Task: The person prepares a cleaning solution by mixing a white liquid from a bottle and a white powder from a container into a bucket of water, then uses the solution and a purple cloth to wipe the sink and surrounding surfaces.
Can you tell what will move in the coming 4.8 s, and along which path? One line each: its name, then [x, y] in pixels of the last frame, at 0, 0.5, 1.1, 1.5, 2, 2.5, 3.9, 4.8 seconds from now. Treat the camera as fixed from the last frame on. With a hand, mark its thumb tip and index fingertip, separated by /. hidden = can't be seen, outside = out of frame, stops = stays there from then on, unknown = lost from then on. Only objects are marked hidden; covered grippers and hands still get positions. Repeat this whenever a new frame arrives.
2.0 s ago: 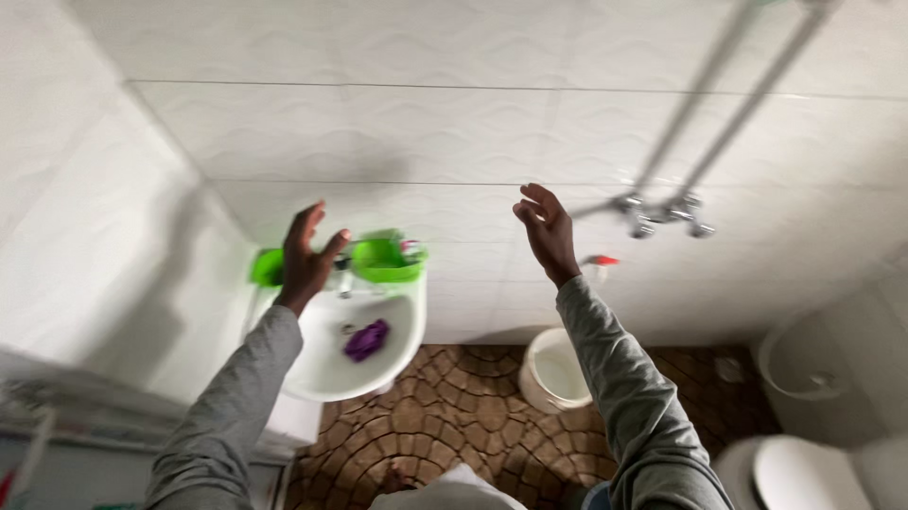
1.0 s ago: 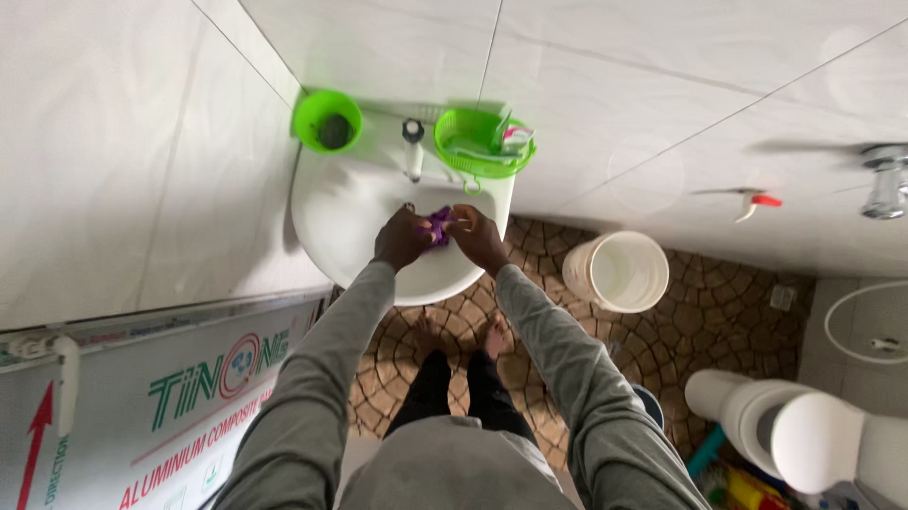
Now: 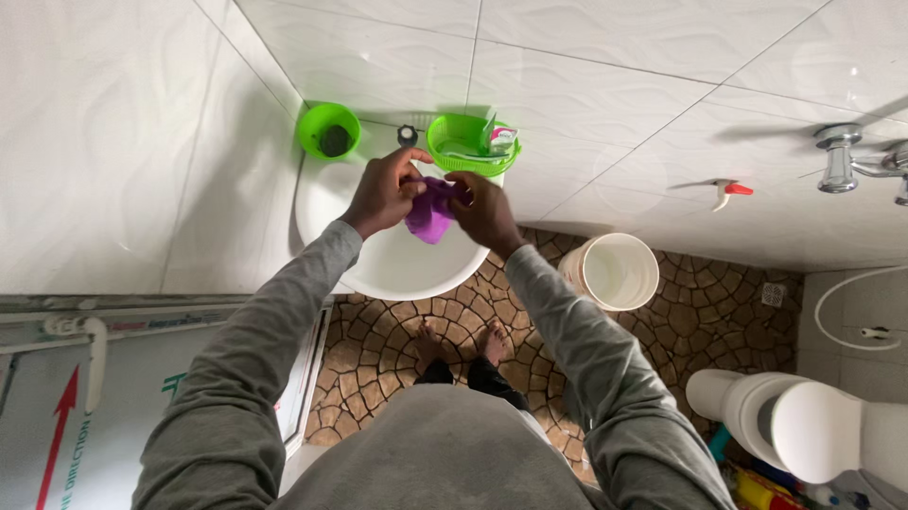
purple cloth: [430, 211] [497, 189] [749, 327] outside outside outside hidden hidden
left hand: [421, 186]/[430, 161] [470, 159]/[488, 135] [756, 278]/[784, 276] outside outside outside unknown
right hand: [448, 199]/[450, 176] [531, 177]/[539, 170] [788, 338]/[800, 331] outside outside outside unknown

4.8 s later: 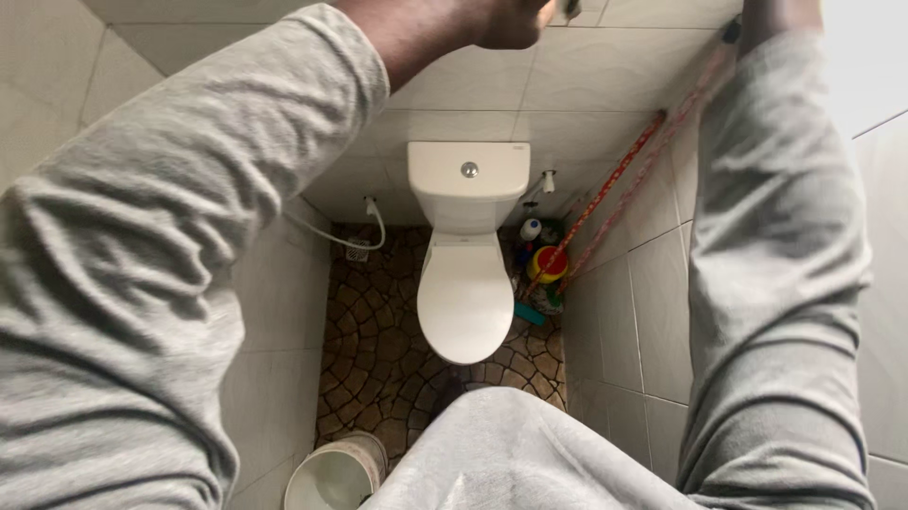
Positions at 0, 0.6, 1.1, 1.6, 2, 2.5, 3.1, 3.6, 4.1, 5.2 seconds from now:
teal broom with red patterned handle: [599, 195] [599, 195] [599, 195] [599, 195] [599, 195] [599, 195] [599, 195] [599, 195] [599, 195] [516, 133]

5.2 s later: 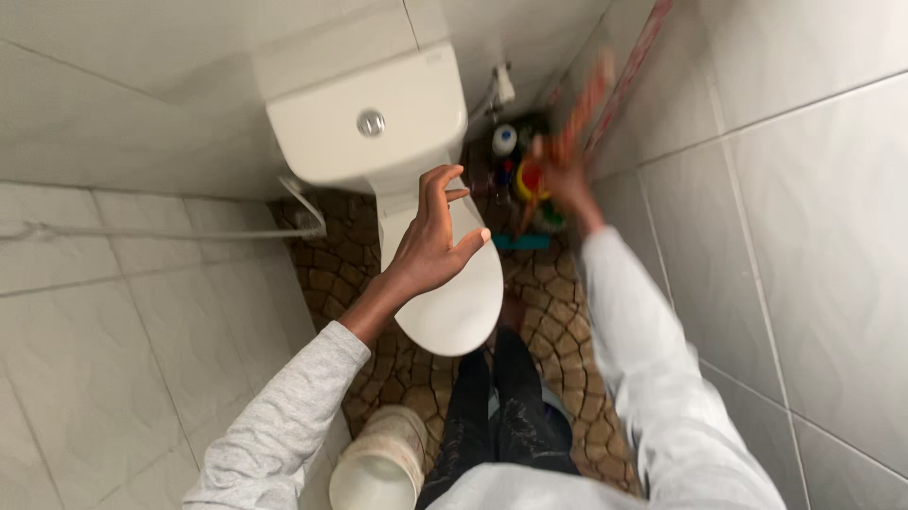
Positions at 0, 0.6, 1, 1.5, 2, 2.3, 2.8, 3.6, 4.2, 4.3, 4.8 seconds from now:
teal broom with red patterned handle: [562, 144] [614, 415] [640, 465] [598, 425] stops
yellow plastic container: [529, 180] [529, 180] [529, 180] [529, 180] [529, 180] [529, 180] [583, 197] [574, 200] [483, 234] [452, 228] [406, 222]
red round lid: [533, 176] [533, 176] [533, 176] [533, 176] [533, 176] [533, 176] [588, 191] [584, 193] [491, 221] [455, 214] [387, 202]
left hand: [484, 238]/[460, 169] [509, 303]/[527, 228] [599, 353]/[619, 295] [637, 339]/[641, 280] [613, 255]/[608, 208] [607, 224]/[602, 191] [593, 201]/[595, 170] [583, 193]/[585, 158] [486, 180]/[465, 140] [455, 177]/[431, 144] [393, 194]/[370, 165]
right hand: [536, 149]/[541, 166] [660, 431]/[637, 426] [707, 474]/[692, 484] [607, 332]/[614, 314] [631, 235]/[638, 224] [602, 201]/[611, 194] [572, 192]/[582, 184] [557, 201]/[583, 171] [479, 206]/[494, 143] [448, 207]/[460, 142] [397, 208]/[384, 153]

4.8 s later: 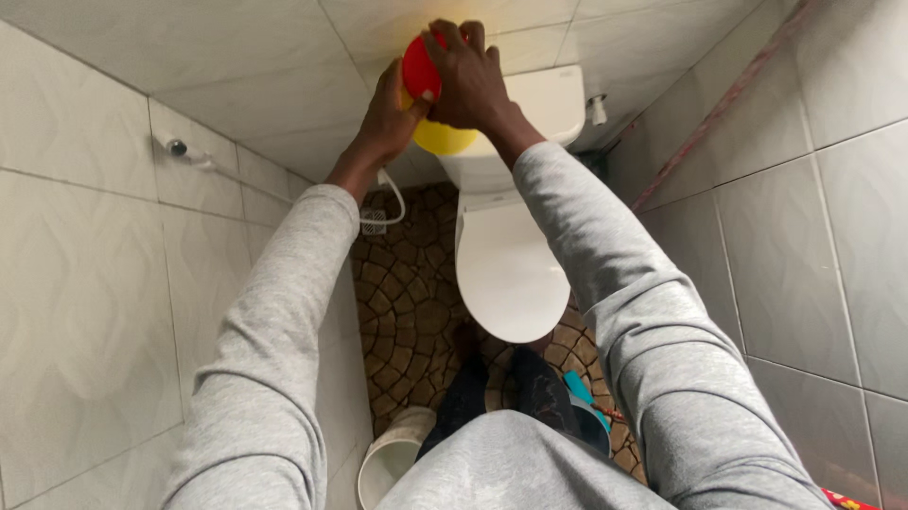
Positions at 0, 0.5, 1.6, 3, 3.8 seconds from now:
yellow plastic container: [441, 122] [432, 117] [434, 181] stops
red round lid: [424, 67] [418, 69] hidden [465, 198] [465, 198]
left hand: [430, 88]/[406, 50] [415, 83]/[376, 63] [623, 167]/[617, 153] [551, 143]/[541, 125] [515, 182]/[512, 151]
right hand: [432, 108]/[425, 28] [450, 93]/[454, 34] [607, 176]/[616, 169] [546, 136]/[551, 125] [536, 130]/[560, 103]

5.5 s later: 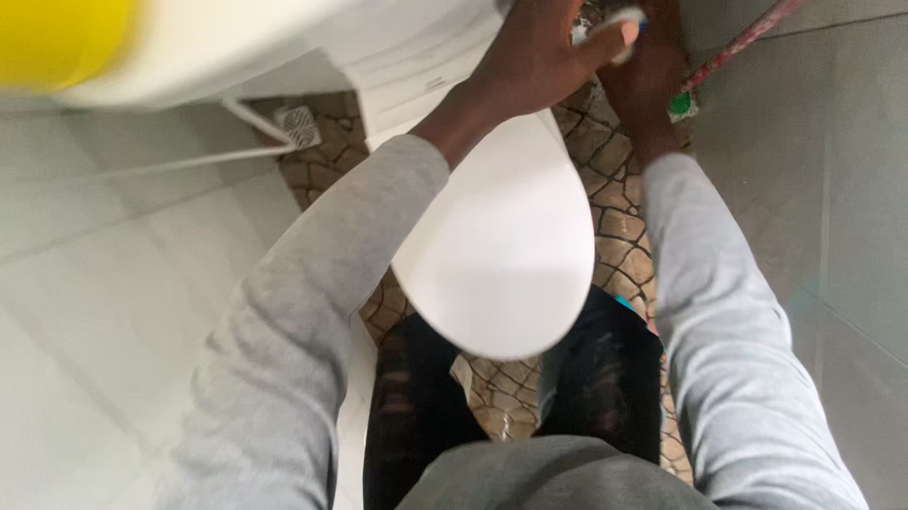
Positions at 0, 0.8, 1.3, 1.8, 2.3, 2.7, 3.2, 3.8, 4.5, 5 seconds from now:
yellow plastic container: [60, 37] [103, 149] [154, 125] [233, 101] [161, 130] [99, 159] outside outside outside outside
right hand: [599, 43]/[625, 16] [231, 187]/[226, 33] [143, 37]/outside [305, 87]/outside [258, 179]/outside [281, 226]/[349, 128] [349, 154]/[395, 96] unknown

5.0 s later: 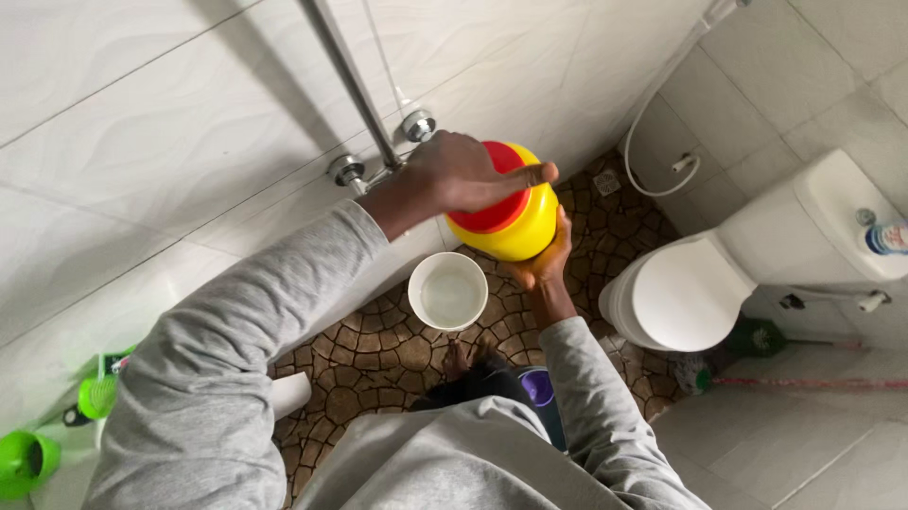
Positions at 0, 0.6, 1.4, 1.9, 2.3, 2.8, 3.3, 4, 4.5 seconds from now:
yellow plastic container: [512, 213] [488, 260] [346, 346] [286, 381] [333, 368] [406, 402] [405, 383] [419, 363] [396, 340]
red round lid: [487, 190] [464, 220] [219, 409] [179, 449] [144, 467] stops
left hand: [544, 188]/[476, 157] [477, 275]/[449, 198] [197, 458]/[162, 457] [203, 456]/[164, 449] [280, 392]/[306, 374] [346, 383]/[387, 376] [354, 374]/[393, 357] [369, 349]/[401, 338] [352, 334]/[382, 322]
right hand: [567, 204]/[529, 185] [536, 244]/[498, 227] [389, 352]/[351, 333] [326, 379]/[281, 368] [370, 368]/[327, 361] [443, 374]/[448, 361] [420, 396]/[419, 379] [405, 375]/[406, 364] [399, 324]/[400, 322]

